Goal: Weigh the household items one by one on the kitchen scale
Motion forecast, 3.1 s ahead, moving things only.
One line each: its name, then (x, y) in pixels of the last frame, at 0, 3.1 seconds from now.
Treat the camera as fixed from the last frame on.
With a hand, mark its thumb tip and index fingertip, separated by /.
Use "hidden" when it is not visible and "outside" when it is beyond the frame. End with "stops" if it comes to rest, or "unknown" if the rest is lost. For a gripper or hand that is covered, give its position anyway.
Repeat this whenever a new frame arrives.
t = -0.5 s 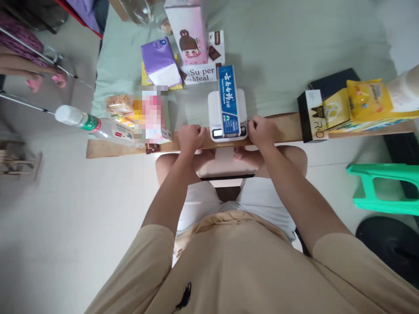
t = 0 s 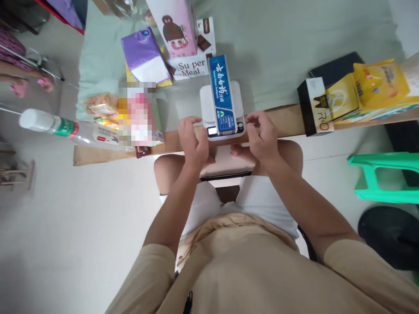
left hand: (200, 124)/(201, 120) (310, 158)/(304, 150)
right hand: (248, 122)/(242, 116) (327, 124)/(320, 132)

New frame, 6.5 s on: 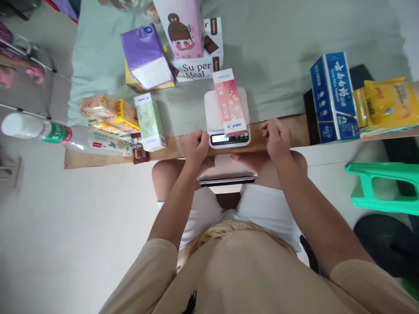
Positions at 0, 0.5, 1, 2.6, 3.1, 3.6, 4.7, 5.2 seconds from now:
pink toothpaste box: (229, 101) (229, 101) (229, 101) (312, 80) (354, 88) (355, 95) stops
left hand: (204, 133)/(198, 145) (206, 134)/(201, 146) (204, 134)/(197, 146) (330, 164)/(322, 114) (412, 168)/(368, 119) (366, 160)/(346, 116) unknown
right hand: (268, 120)/(259, 131) (267, 121)/(259, 131) (267, 121)/(259, 132) (319, 144)/(304, 118) (361, 139)/(355, 120) (350, 174)/(350, 154) (154, 145)/(154, 129) (153, 149)/(158, 129)

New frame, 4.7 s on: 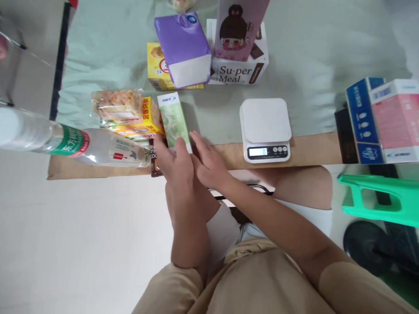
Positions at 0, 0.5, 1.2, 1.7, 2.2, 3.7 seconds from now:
light green toothpaste box: (174, 122) (189, 120) (277, 112) (276, 115) stops
right hand: (188, 155)/(185, 134) (199, 162)/(197, 136) (284, 153)/(281, 128) (319, 145)/(310, 158) (302, 144)/(310, 160) unknown

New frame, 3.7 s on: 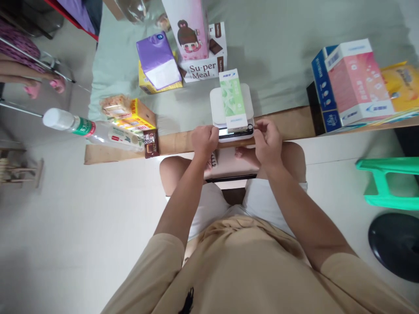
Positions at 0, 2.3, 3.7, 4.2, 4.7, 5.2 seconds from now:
brown cocoa snack packet: (151, 143) (151, 143) (196, 126) (234, 104) stops
left hand: (212, 128)/(213, 139) (216, 152)/(222, 150) (193, 155)/(198, 136) (223, 113)/(226, 105) (186, 115)/(192, 114) (206, 121)/(211, 120)

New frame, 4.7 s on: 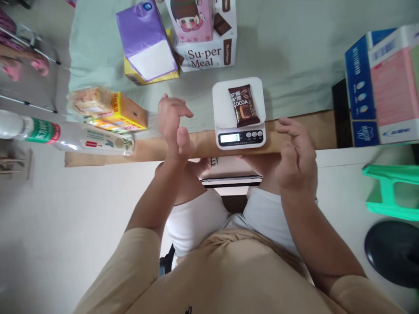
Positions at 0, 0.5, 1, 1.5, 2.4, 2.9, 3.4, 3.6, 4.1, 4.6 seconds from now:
brown cocoa snack packet: (244, 106) (244, 106) (244, 106) (244, 106) (245, 104) (328, 116) (329, 123) (328, 123) (325, 129) (325, 129)
left hand: (180, 125)/(189, 118) (207, 132)/(213, 125) (240, 175)/(238, 162) (242, 123)/(239, 115) (263, 120)/(250, 110) (356, 136)/(335, 120) (338, 135)/(338, 128) (333, 134)/(337, 126) (163, 161)/(175, 154) outside
right hand: (284, 143)/(273, 132) (286, 144)/(275, 132) (288, 150)/(278, 141) (262, 124)/(258, 107) (252, 129)/(247, 114) (336, 146)/(332, 128) (323, 156)/(313, 155) (320, 160)/(310, 157) (302, 169)/(292, 165) (161, 146)/(155, 139)

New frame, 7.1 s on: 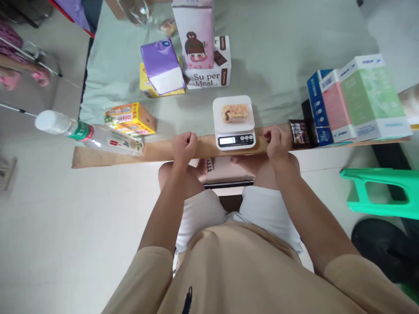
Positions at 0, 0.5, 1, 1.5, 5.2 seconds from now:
pastry in clear wrapper: (236, 113) (236, 113) (236, 113) (238, 113) (284, 117)
clear bottle with green label and white cap: (95, 135) (95, 135) (95, 135) hidden (242, 81)
left hand: (192, 136)/(186, 145) (190, 133)/(185, 143) (194, 133)/(188, 145) (235, 110)/(234, 106) (221, 90)/(250, 83)
right hand: (272, 129)/(262, 137) (272, 129)/(263, 138) (270, 127)/(260, 133) (243, 121)/(239, 109) unknown

